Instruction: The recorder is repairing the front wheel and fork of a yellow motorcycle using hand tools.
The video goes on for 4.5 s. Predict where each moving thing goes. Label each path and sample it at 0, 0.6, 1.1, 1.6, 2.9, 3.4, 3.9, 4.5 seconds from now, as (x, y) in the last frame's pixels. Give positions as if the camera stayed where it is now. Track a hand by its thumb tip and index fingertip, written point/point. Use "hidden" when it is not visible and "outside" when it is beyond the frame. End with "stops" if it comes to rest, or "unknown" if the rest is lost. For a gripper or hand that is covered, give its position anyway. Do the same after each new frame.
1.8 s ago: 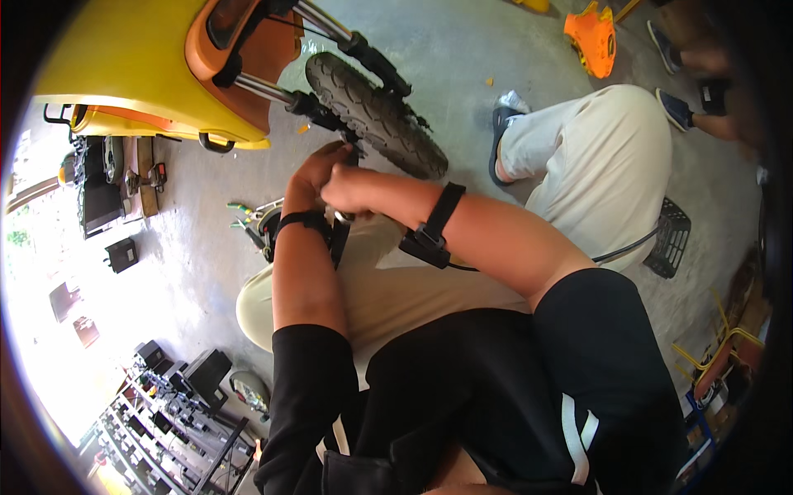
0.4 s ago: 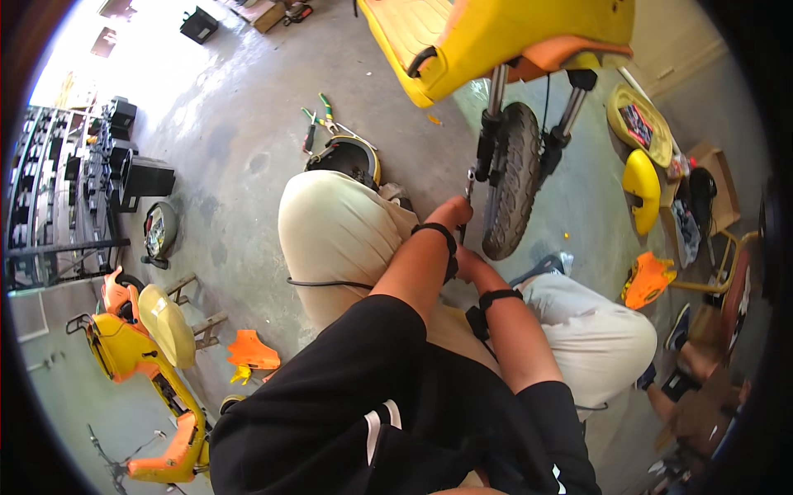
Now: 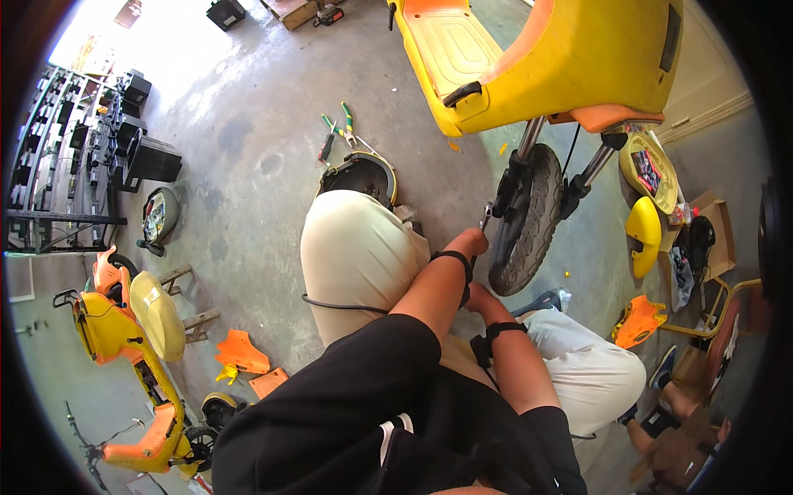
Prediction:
adjustable wrench with dark handle: (483, 223) (475, 256) (490, 250) (493, 262) (471, 266) (471, 266) (471, 266) (475, 254)
green and yellow pliers: (343, 127) (343, 127) (343, 127) (341, 131) (531, 349) (696, 244) (538, 262) (540, 256)
left hand: (472, 249)/(468, 250) (351, 84)/(353, 84) (345, 141)/(343, 146) (361, 150)/(347, 153) (437, 414)/(359, 358) (703, 79)/(707, 117) (441, 206)/(438, 201) (453, 248)/(447, 250)
right hand: (444, 296)/(448, 273) (454, 296)/(454, 277) (464, 314)/(467, 294) (470, 323)/(473, 311) (520, 303)/(593, 256) (676, 251)/(675, 227) (525, 273)/(526, 267) (529, 271)/(530, 261)

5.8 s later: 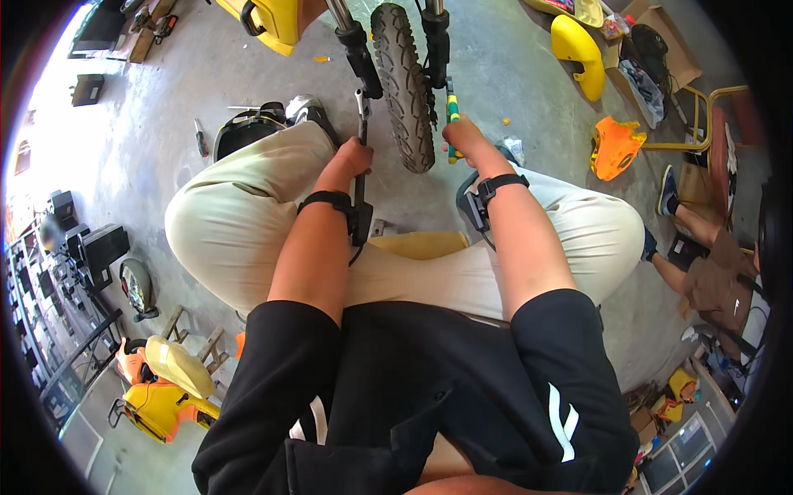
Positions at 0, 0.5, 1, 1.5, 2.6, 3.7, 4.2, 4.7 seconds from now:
adjustable wrench with dark handle: (362, 146) (372, 137) (370, 126) (366, 136) (332, 146) (342, 100) (354, 133) (369, 149)
left hand: (368, 149)/(365, 151) (382, 156)/(379, 146) (382, 143)/(373, 138) (375, 146)/(370, 147) (339, 133)/(336, 143) (349, 109)/(349, 119) (362, 124)/(360, 132) (376, 144)/(363, 147)

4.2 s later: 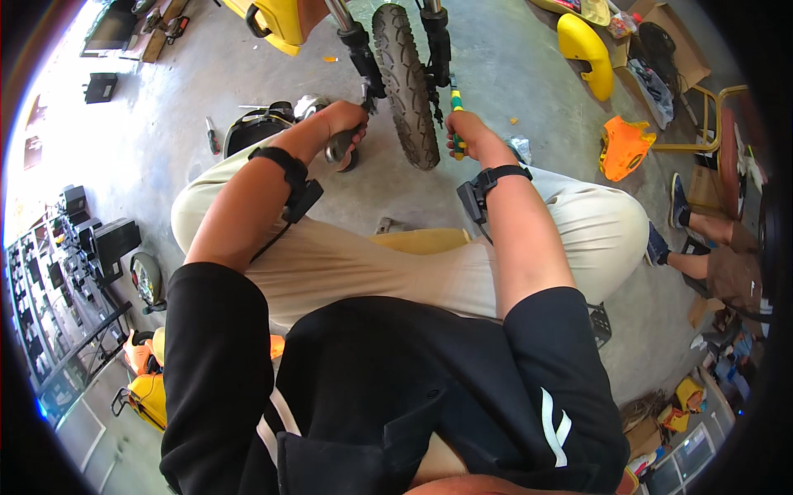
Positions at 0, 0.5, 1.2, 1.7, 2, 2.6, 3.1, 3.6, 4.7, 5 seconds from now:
adjustable wrench with dark handle: (351, 129) (372, 146) (378, 140) (383, 134) (381, 134) (357, 149) (321, 117) (323, 118) (338, 117) (342, 123)
left hand: (367, 122)/(365, 130) (382, 142)/(370, 145) (387, 149)/(374, 146) (389, 143)/(378, 137) (385, 142)/(375, 136) (368, 152)/(364, 150) (338, 106)/(339, 111) (342, 122)/(341, 128) (361, 114)/(359, 121) (363, 116)/(362, 125)

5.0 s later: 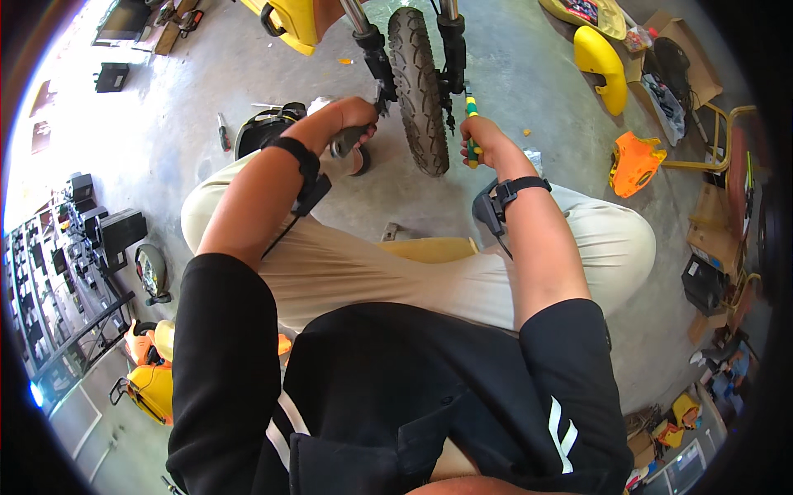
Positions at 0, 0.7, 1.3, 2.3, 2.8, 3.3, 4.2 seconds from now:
adjustable wrench with dark handle: (356, 127) (365, 134) (376, 133) (383, 147) (395, 160) (395, 141) (370, 151)
green and yellow pliers: (472, 121) (477, 122) (480, 121) (477, 121) (477, 120) (481, 119) (495, 120)
left hand: (377, 122)/(375, 131) (383, 123)/(382, 132) (387, 121)/(389, 130) (390, 146)/(389, 156) (390, 182)/(386, 175) (401, 154)/(397, 152) (383, 161)/(380, 162)
right hand: (463, 134)/(464, 133) (466, 134)/(468, 138) (473, 137)/(475, 136) (470, 142)/(474, 140) (468, 137)/(473, 138) (474, 134)/(479, 134) (485, 130)/(487, 126)

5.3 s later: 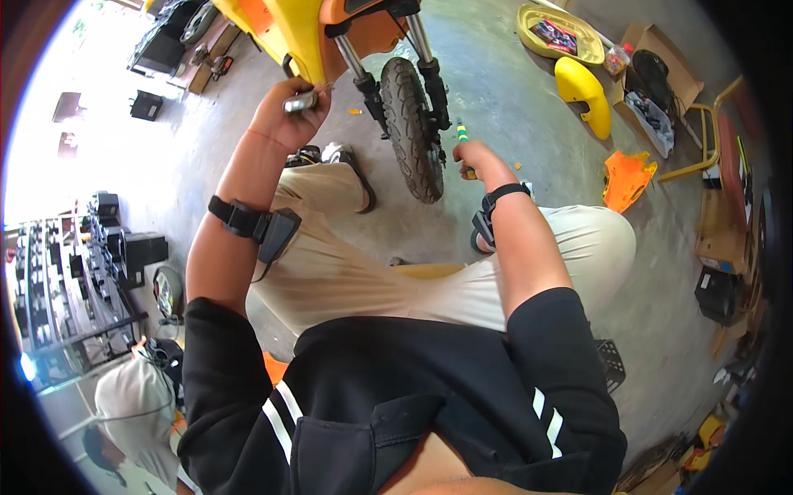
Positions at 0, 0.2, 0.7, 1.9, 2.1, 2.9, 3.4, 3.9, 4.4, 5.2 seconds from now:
adjustable wrench with dark handle: (302, 101) (308, 99) (287, 94) (278, 91) (278, 92) (314, 117) (437, 129) (480, 114) (439, 119) (454, 185)
green and yellow pliers: (465, 144) (473, 148) (486, 186) (481, 150) (490, 145) stops
left hand: (308, 83)/(320, 84) (309, 78)/(322, 78) (286, 77)/(298, 76) (284, 77)/(301, 74) (285, 78)/(300, 75) (319, 107)/(350, 115) (429, 135)/(426, 148) (348, 89)/(344, 91) outside outside
right hand: (452, 157)/(457, 157) (460, 157)/(466, 158) (486, 194)/(495, 193) (479, 169)/(490, 165) (465, 189)/(468, 185) (412, 121)/(419, 138) (434, 104)/(413, 122) (467, 100)/(465, 103) (422, 117)/(426, 119) (446, 187)/(442, 172)

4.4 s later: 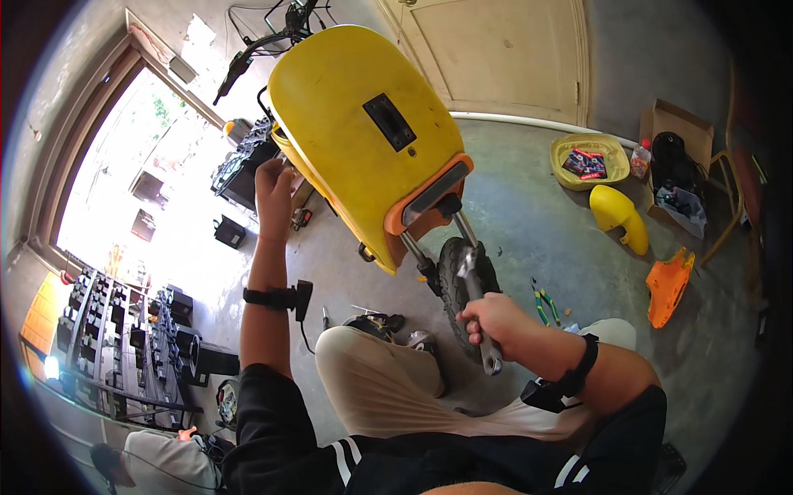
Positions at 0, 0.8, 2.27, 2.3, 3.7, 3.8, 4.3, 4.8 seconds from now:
adjustable wrench with dark handle: (480, 309) (498, 353) (508, 281) (504, 281) (531, 291) (530, 295) (502, 326) (498, 312)
motorcycle front wheel and fork: (468, 295) (468, 295) (496, 272) (496, 272) (492, 278) (491, 277) (468, 289) (465, 295)
left hand: (285, 169)/(283, 161) (338, 159)/(319, 139) (333, 166)/(325, 164) (332, 174)/(326, 170) (429, 259)/(431, 255) (427, 260)/(430, 257) (424, 264)/(425, 264) (429, 298)/(425, 294)
right hand: (465, 310)/(470, 310) (490, 358)/(490, 341) (497, 276)/(496, 276) (494, 276)/(492, 276) (524, 290)/(527, 294) (523, 294)/(527, 294) (503, 327)/(507, 323) (494, 314)/(494, 304)

